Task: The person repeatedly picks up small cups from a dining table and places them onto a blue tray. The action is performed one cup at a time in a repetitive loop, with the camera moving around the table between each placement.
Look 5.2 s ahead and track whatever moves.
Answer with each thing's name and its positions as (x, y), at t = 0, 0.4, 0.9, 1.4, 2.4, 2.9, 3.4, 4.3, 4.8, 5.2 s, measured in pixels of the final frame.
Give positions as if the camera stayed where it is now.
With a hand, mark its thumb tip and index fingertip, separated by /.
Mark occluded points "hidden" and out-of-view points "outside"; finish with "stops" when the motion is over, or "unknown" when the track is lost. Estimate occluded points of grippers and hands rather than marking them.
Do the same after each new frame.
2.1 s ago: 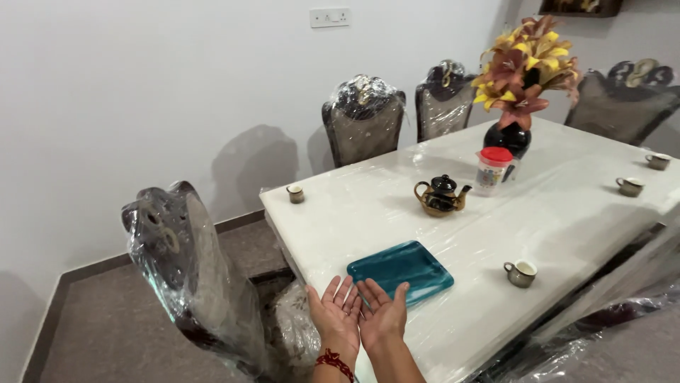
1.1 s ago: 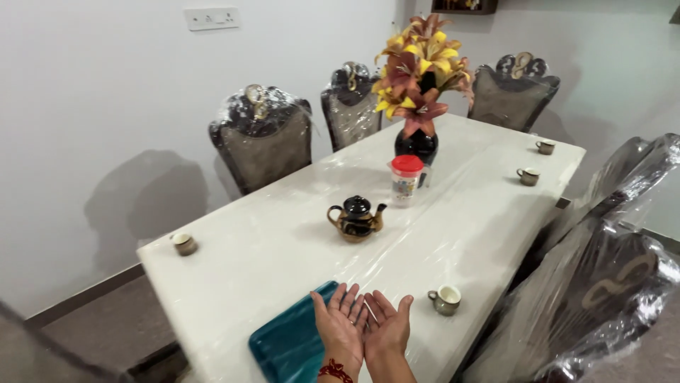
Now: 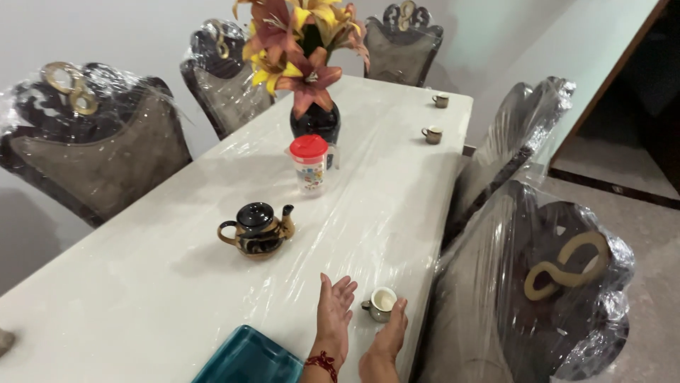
small brown cup with white inside: (381, 304) (381, 304) (371, 308) (349, 308) (278, 378) (278, 380) (270, 380) stops
left hand: (322, 276)/(349, 279) (340, 278)/(358, 284) (344, 283)/(363, 295) (310, 288)/(339, 295) (218, 381)/(266, 370) (221, 381)/(262, 374) (195, 382)/(232, 365) outside outside outside
right hand: (403, 301)/(398, 303) (402, 303)/(400, 309) (391, 301)/(385, 304) (373, 299)/(364, 301) (306, 351)/(295, 360) (303, 347)/(293, 360) (293, 338)/(294, 342) outside/(282, 378) outside outside

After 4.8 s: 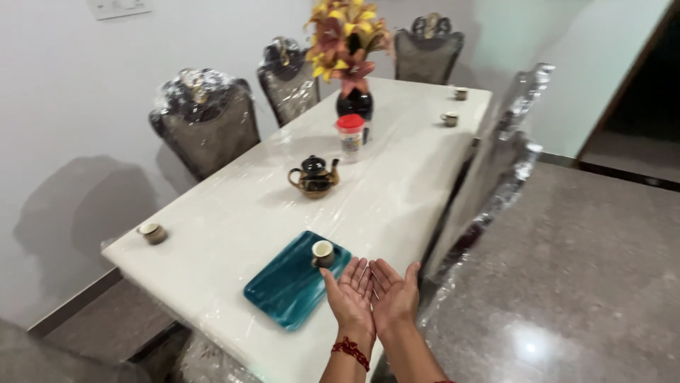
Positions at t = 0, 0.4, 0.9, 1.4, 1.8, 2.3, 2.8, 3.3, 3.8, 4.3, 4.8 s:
left hand: (320, 271)/(358, 259) (394, 271)/(428, 265) (534, 268)/(564, 267) (615, 264)/(640, 265) (616, 227)/(643, 231) (598, 179)/(621, 184) (596, 151)/(614, 152) (590, 128)/(604, 130) (581, 116)/(593, 117) (551, 94)/(562, 95) (525, 77)/(530, 78)
right hand: (420, 264)/(377, 261) (507, 286)/(451, 272) unknown

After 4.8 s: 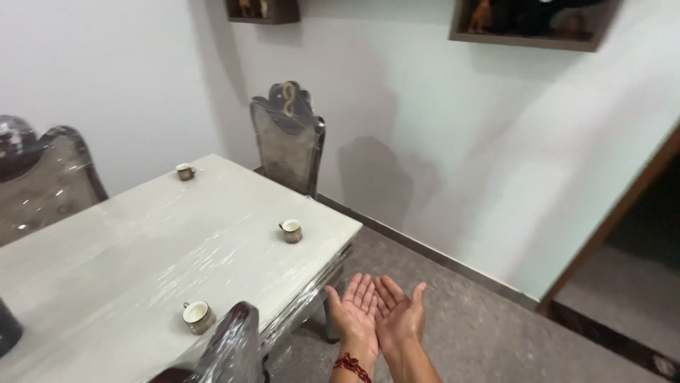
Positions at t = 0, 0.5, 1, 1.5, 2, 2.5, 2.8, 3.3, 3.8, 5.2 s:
small brown cup with white inside: (291, 231) (291, 231) (291, 231) (291, 231) (291, 231) (277, 229) (274, 238) (267, 222) (260, 224) (282, 328)
left hand: (324, 288)/(360, 276) (318, 249)/(345, 237) (304, 225)/(324, 215) (284, 212)/(301, 206) (263, 219)/(269, 222) (256, 231)/(261, 238) (254, 240)/(261, 240) (252, 225)/(257, 224) (245, 226)/(248, 226) (264, 364)/(260, 334)
right hand: (426, 286)/(382, 279) (400, 229)/(363, 236) (372, 201)/(341, 211) (343, 185)/(320, 195) (313, 184)/(296, 201) (286, 199)/(281, 218) (279, 208)/(275, 229) (278, 195)/(267, 213) (271, 199)/(258, 217) (291, 284)/(271, 317)

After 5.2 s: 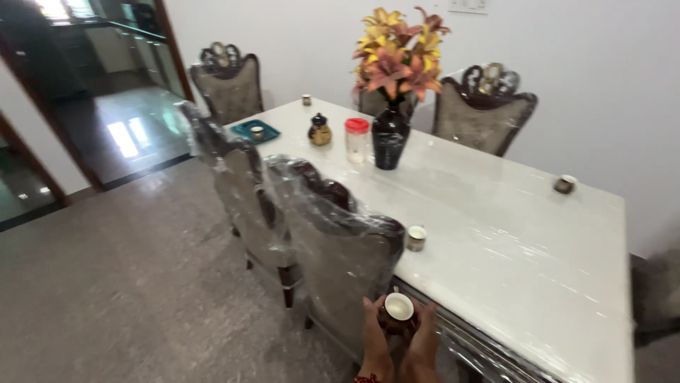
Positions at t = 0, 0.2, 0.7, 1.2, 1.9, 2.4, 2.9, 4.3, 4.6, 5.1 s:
small brown cup with white inside: (397, 313) (352, 310) (230, 305) (178, 278) (119, 246) (85, 221) (86, 206) (138, 133) (139, 123) (159, 116)
left hand: (363, 301)/(390, 296) (318, 303)/(346, 294) (196, 307)/(231, 291) (144, 288)/(176, 274) (90, 260)/(120, 247) (60, 231)/(93, 223) (59, 214)/(90, 208) (125, 138)/(145, 139) (130, 128)/(149, 129) (152, 118)/(170, 121)
right hand: (435, 304)/(401, 297) (392, 301)/(364, 297) (276, 288)/(256, 290) (213, 259)/(199, 267) (154, 232)/(141, 242) (117, 208)/(109, 216) (119, 198)/(111, 206) (161, 132)/(156, 137) (162, 123)/(158, 129) (182, 120)/(178, 124)

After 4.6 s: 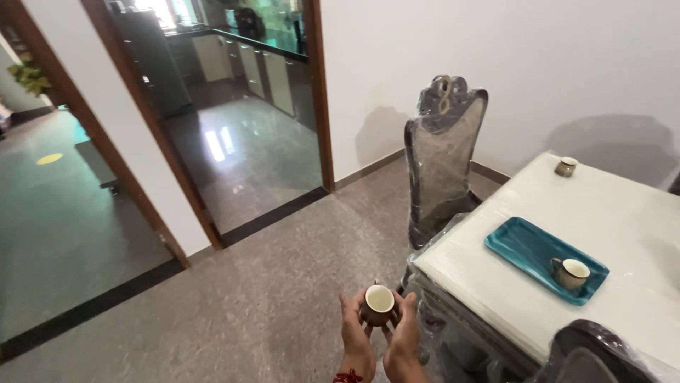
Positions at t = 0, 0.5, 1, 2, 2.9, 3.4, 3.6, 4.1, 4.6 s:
small brown cup with white inside: (377, 304) (399, 273) (441, 239) (545, 232) (575, 270) (575, 271) (576, 270) (583, 266) (601, 275)
left hand: (340, 298)/(367, 288) (367, 260)/(395, 259) (413, 224)/(433, 228) (522, 208)/(544, 227) (564, 248)/(579, 269) (565, 255)/(580, 275) (567, 256)/(581, 276) (565, 258)/(583, 279) (579, 256)/(598, 279)
right hand: (416, 297)/(390, 293) (435, 271)/(410, 266) (472, 240)/(453, 237) (579, 240)/(556, 239) (599, 272)/(587, 285) (598, 264)/(595, 285) (598, 260)/(597, 280) (611, 254)/(597, 262) (627, 275)/(624, 294)

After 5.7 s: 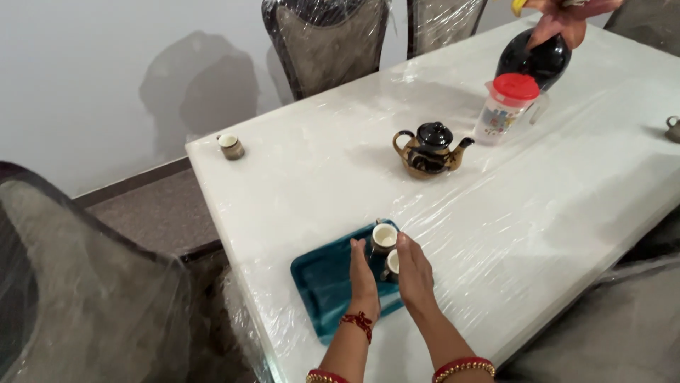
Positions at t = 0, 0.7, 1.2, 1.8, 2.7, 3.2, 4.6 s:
left hand: (352, 243)/(363, 240) (344, 271)/(354, 263) (363, 308)/(373, 296) (371, 360)/(385, 338) outside outside outside
right hand: (404, 236)/(401, 235) (393, 267)/(382, 263) (420, 300)/(395, 296) (468, 343)/(411, 336) outside outside outside

